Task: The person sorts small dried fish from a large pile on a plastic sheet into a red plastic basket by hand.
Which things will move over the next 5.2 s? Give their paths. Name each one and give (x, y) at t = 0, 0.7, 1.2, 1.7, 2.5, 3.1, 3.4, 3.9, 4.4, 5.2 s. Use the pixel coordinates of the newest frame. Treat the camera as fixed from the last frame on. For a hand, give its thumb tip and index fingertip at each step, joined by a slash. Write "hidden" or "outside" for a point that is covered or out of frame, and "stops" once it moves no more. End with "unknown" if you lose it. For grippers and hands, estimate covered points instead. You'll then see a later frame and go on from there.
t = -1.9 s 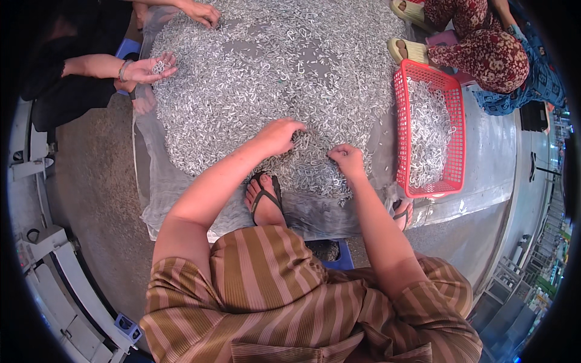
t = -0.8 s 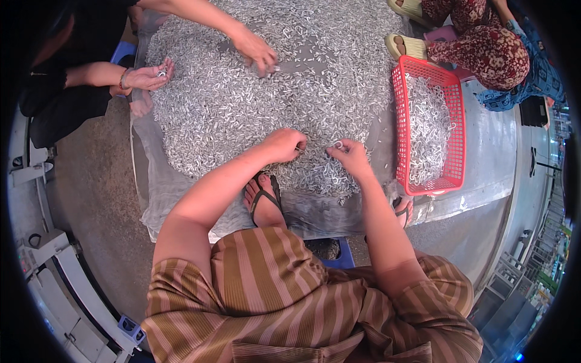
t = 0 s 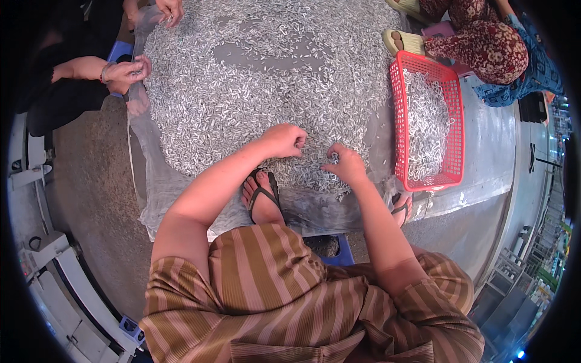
bunch of small white hook-shaped pieces: (333, 157) (327, 163) (337, 158) (350, 167) (361, 157) (364, 158) (386, 153) hidden hidden hidden
bunch of small white hook-shaped pieces: (299, 143) (299, 145) (301, 149) (299, 140) (358, 137) (372, 137) (393, 136) hidden hidden hidden
left hand: (298, 157)/(297, 147) (291, 153)/(293, 146) (303, 158)/(303, 147) (299, 152)/(296, 146) (361, 147)/(360, 139) (370, 145)/(369, 137) (391, 144)/(392, 133) (425, 135)/(431, 122) (304, 119)/(300, 113) (307, 176)/(315, 165)
right hand: (326, 167)/(334, 160) (319, 172)/(324, 161) (325, 165)/(329, 159) (356, 156)/(354, 156) (372, 139)/(368, 142) (378, 141)/(371, 140) (403, 141)/(397, 139) (429, 164)/(423, 166) (428, 148)/(426, 145) (327, 173)/(331, 171)

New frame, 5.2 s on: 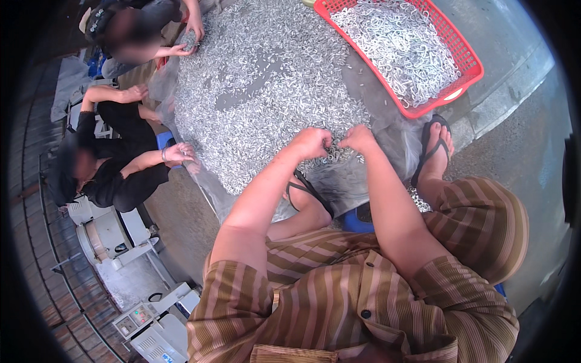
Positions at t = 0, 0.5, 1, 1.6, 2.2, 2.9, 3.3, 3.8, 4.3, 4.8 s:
bunch of small white hook-shaped pieces: hidden (361, 130) (348, 133) (343, 139) (325, 149) hidden hidden hidden (335, 144) (368, 107)
left hand: (323, 156)/(326, 143) (327, 155)/(332, 146) (340, 133)/(341, 129) (312, 152)/(309, 152) (324, 151)/(322, 152) (331, 162)/(330, 159) (324, 156)/(323, 155) (331, 160)/(329, 158) (328, 163)/(328, 165) (340, 148)/(342, 135)
right hand: (344, 144)/(351, 140) (359, 122)/(357, 119) (347, 117)/(340, 124) (339, 131)/(343, 136) (326, 155)/(329, 154) (345, 159)/(345, 153) (336, 164)/(342, 164) (343, 149)/(344, 146) (337, 145)/(339, 146) (362, 100)/(362, 106)

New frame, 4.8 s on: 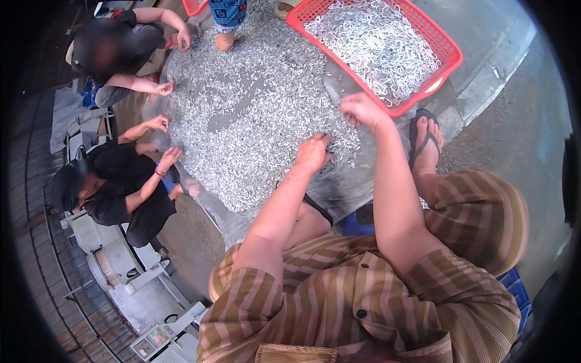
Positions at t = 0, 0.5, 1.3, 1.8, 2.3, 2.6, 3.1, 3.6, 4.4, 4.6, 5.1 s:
bunch of small white hook-shaped pieces: (353, 112) (387, 57) hidden hidden hidden hidden hidden hidden hidden hidden hidden
bunch of small white hook-shaped pieces: hidden hidden hidden (300, 145) (306, 147) (310, 149) (315, 149) (320, 149) (316, 142) (316, 140) (339, 133)
left hand: (331, 155)/(331, 143) (324, 155)/(325, 148) (292, 146)/(291, 143) (300, 144)/(299, 140) (313, 173)/(309, 165) (312, 160)/(311, 152) (329, 164)/(320, 153) (324, 158)/(322, 151) (325, 159)/(323, 152) (323, 148)/(319, 144) (326, 136)/(329, 130)
right hand: (344, 106)/(345, 111) (379, 64)/(397, 51) (338, 147)/(340, 142) (340, 137)/(346, 129) (345, 115)/(349, 117) (349, 114)/(356, 112) (343, 125)/(346, 123) (346, 119)/(346, 115) (331, 121)/(337, 125) (335, 120)/(336, 122) (341, 114)/(330, 121)

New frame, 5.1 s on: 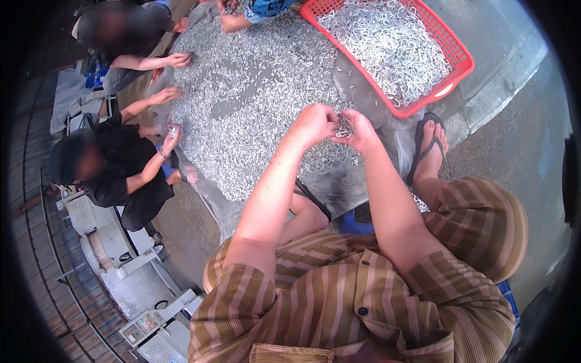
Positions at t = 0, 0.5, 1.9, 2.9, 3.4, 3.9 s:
bunch of small white hook-shaped pieces: (343, 129) (345, 117) hidden hidden hidden hidden
left hand: (330, 132)/(333, 126) (312, 166)/(308, 163) (323, 138)/(320, 131) (294, 119)/(294, 106) (319, 128)/(324, 120) (321, 113)/(327, 113)
right hand: (346, 110)/(335, 116) (348, 99)/(338, 107) (379, 60)/(385, 53) (336, 116)/(337, 114) (309, 81)/(322, 87) (474, 97)/(476, 92)

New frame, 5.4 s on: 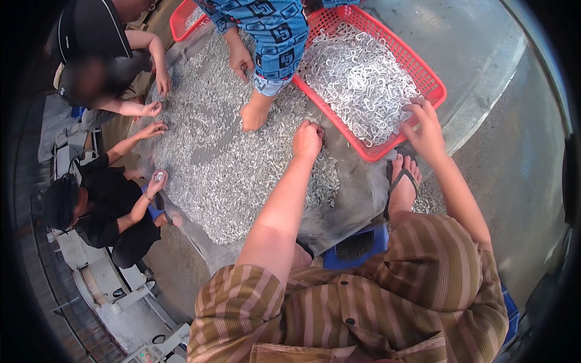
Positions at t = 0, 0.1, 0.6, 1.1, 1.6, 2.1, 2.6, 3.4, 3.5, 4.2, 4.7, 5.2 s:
bunch of small white hook-shaped pieces: hidden hidden hidden hidden hidden (307, 179) (306, 178) (312, 172) (313, 172) (305, 165) (304, 137) (304, 173)
left hand: (318, 134)/(316, 130) (313, 133)/(311, 130) (273, 167)/(274, 159) (280, 194)/(283, 183) (271, 189)/(268, 189) (275, 194)/(272, 194) (261, 191)/(256, 190) (291, 190)/(288, 186) (293, 196)/(290, 191) (298, 201)/(295, 198) (290, 203)/(286, 198) (283, 196)/(283, 194)
right hand: (404, 123)/(407, 110) (406, 126)/(409, 113) (423, 128)/(422, 115) (331, 178)/(330, 166) (310, 172)/(310, 171) (299, 187)/(301, 179) (296, 176)/(300, 176) (306, 167)/(307, 168) (307, 165)/(308, 166) (296, 160)/(297, 160) (299, 143)/(302, 138) (297, 165)/(299, 169)

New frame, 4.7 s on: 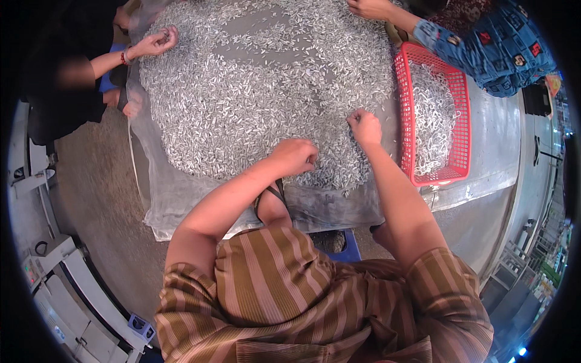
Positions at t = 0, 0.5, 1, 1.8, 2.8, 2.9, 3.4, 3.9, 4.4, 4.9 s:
bunch of small white hook-shaped pieces: (357, 119) (355, 153) (341, 165) (368, 152) hidden hidden hidden hidden hidden hidden
left hand: (310, 169)/(309, 162) (314, 159)/(314, 156) (331, 152)/(339, 136) (302, 150)/(311, 139) (313, 154)/(316, 149) (310, 152)/(313, 146) (336, 173)/(349, 167) (301, 124)/(307, 118) (301, 158)/(304, 153) (323, 160)/(325, 148)
right hand: (349, 120)/(353, 118) (353, 142)/(352, 146) (339, 147)/(333, 155) (363, 135)/(368, 146) (379, 132)/(380, 130) (349, 147)/(352, 141) (367, 137)/(373, 141) (394, 129)/(395, 138) (416, 127)/(419, 125) (335, 157)/(338, 156)

